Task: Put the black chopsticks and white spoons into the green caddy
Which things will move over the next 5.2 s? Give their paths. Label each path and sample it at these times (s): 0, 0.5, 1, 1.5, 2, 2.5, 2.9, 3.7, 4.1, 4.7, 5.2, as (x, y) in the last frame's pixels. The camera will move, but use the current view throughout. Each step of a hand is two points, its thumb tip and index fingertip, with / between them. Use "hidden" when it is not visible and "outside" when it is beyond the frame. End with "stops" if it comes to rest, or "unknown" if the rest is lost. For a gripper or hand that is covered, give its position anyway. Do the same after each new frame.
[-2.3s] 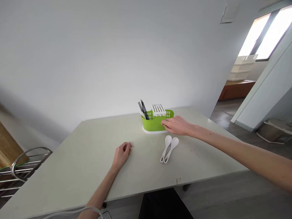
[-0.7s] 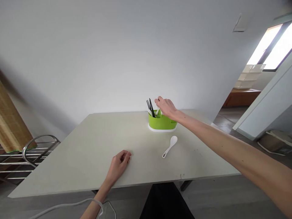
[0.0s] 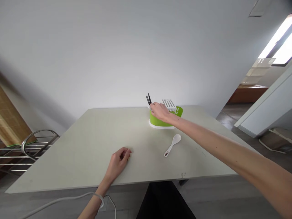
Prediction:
green utensil caddy: (164, 118) (164, 118) (164, 118) (164, 118) (164, 118) (164, 118) (164, 118) (166, 116) (168, 115) (182, 110) (184, 110)
white spoon: (173, 145) (173, 145) (172, 143) (173, 113) (160, 106) (158, 110) (180, 106) stops
left hand: (131, 150)/(131, 155) (131, 149)/(132, 154) (133, 149)/(133, 153) (128, 146)/(129, 149) (130, 148)/(130, 153) (131, 148)/(131, 153) (132, 148)/(132, 153) (132, 149)/(132, 154) (131, 150)/(131, 156) (131, 148)/(129, 156) (129, 148)/(128, 155)
right hand: (154, 110)/(153, 110) (170, 124)/(170, 124) (175, 135)/(174, 133) (182, 104)/(181, 106) (166, 102)/(162, 103) (163, 113)/(159, 113) (171, 117)/(165, 108) (175, 128)/(173, 118) (182, 129)/(175, 117) (196, 123)/(190, 112) (190, 129)/(191, 118)

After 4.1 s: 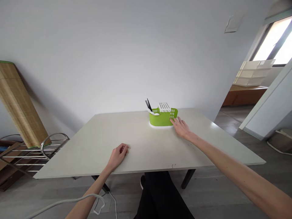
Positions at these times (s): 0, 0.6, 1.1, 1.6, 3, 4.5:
green utensil caddy: (163, 117) (177, 113) stops
left hand: (128, 145)/(129, 151) (129, 144)/(128, 151) (127, 144)/(127, 151) (110, 143)/(110, 147) (130, 129)/(129, 134) (132, 126)/(131, 131)
right hand: (177, 129)/(170, 119) (190, 124)/(184, 114) (185, 129)/(185, 120) (184, 135)/(184, 131) (183, 135)/(182, 130) (184, 124)/(190, 113)

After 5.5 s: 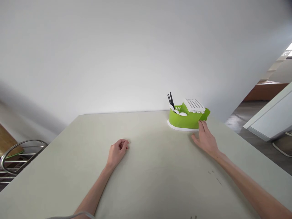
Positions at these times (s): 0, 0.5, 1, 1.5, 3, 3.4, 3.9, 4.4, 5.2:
green utensil caddy: (188, 118) (179, 120) (166, 123) (155, 131) stops
bunch of black chopsticks: (172, 102) (172, 102) (172, 102) (172, 102) (93, 120) (75, 170) (79, 179) (84, 179) (84, 179)
white spoon: (183, 114) (183, 114) (183, 114) (183, 114) (183, 114) (183, 114) (183, 114) (183, 114) (142, 126)
left hand: (128, 141)/(128, 146) (129, 142)/(130, 146) (131, 141)/(131, 146) (125, 128)/(126, 131) (74, 88)/(78, 96) (95, 134)/(94, 141) (99, 144)/(98, 141) (100, 138)/(98, 134) (148, 130)/(148, 127)
right hand: (193, 133)/(198, 120) (184, 135)/(189, 122) (173, 141)/(176, 126) (166, 152)/(165, 134) (190, 168)/(186, 166) stops

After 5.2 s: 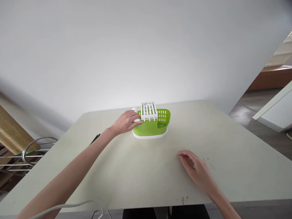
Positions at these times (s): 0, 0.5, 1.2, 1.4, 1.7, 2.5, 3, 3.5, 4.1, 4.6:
white spoon: hidden hidden (112, 116) (96, 136) (89, 154) (95, 159) (89, 155) stops
white spoon: (137, 120) (134, 114) (113, 100) (108, 127) (99, 148) (103, 155) (97, 160) stops
white spoon: (135, 110) (135, 110) (135, 110) (135, 110) (135, 110) (135, 110) (135, 110) (137, 112) (121, 107) (103, 143)
left hand: (141, 123)/(141, 121) (135, 114)/(134, 115) (97, 91)/(104, 102) (104, 113)/(99, 126) (105, 134)/(94, 140) (112, 141)/(102, 144) (113, 121)/(112, 123) (139, 118)/(137, 108) (116, 97)/(116, 94) (114, 128)/(115, 128)

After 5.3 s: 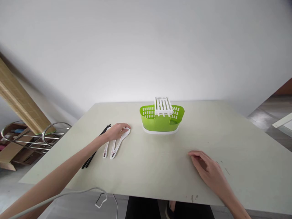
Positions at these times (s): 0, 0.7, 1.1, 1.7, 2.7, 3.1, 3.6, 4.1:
green utensil caddy: (162, 118) (162, 118) (162, 118) (162, 118) (123, 108) (118, 108) stops
left hand: (129, 129)/(130, 130) (130, 131)/(132, 125) (131, 141)/(132, 129) (176, 126)/(177, 109) (123, 106)/(123, 97) (147, 147)/(150, 136) (140, 163)/(144, 147) (139, 165)/(143, 151)
right hand: (192, 158)/(189, 156) (192, 157)/(189, 157) (192, 158)/(188, 157) (192, 157)/(188, 156) (191, 157)/(186, 155) (191, 157)/(187, 156) (183, 154)/(182, 154) (138, 127)/(132, 115)

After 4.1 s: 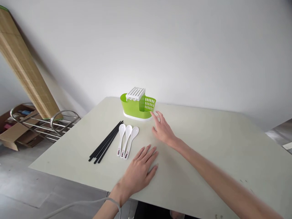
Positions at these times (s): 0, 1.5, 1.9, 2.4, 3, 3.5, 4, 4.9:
green utensil caddy: (138, 105) (138, 105) (138, 105) (138, 105) (138, 105) (138, 105) (142, 104) (188, 112)
left hand: (157, 167)/(162, 152) (155, 160)/(161, 147) (154, 158)/(158, 147) (162, 138)/(158, 125) (165, 132)/(159, 120) (150, 107)/(147, 99) (141, 94)/(140, 91) (138, 107)/(136, 105)
right hand: (155, 126)/(150, 112) (187, 142)/(187, 133) (188, 143)/(187, 134) (190, 140)/(188, 130) (184, 133)/(185, 121) (185, 134)/(184, 123) (185, 134)/(183, 124) (194, 129)/(194, 116)

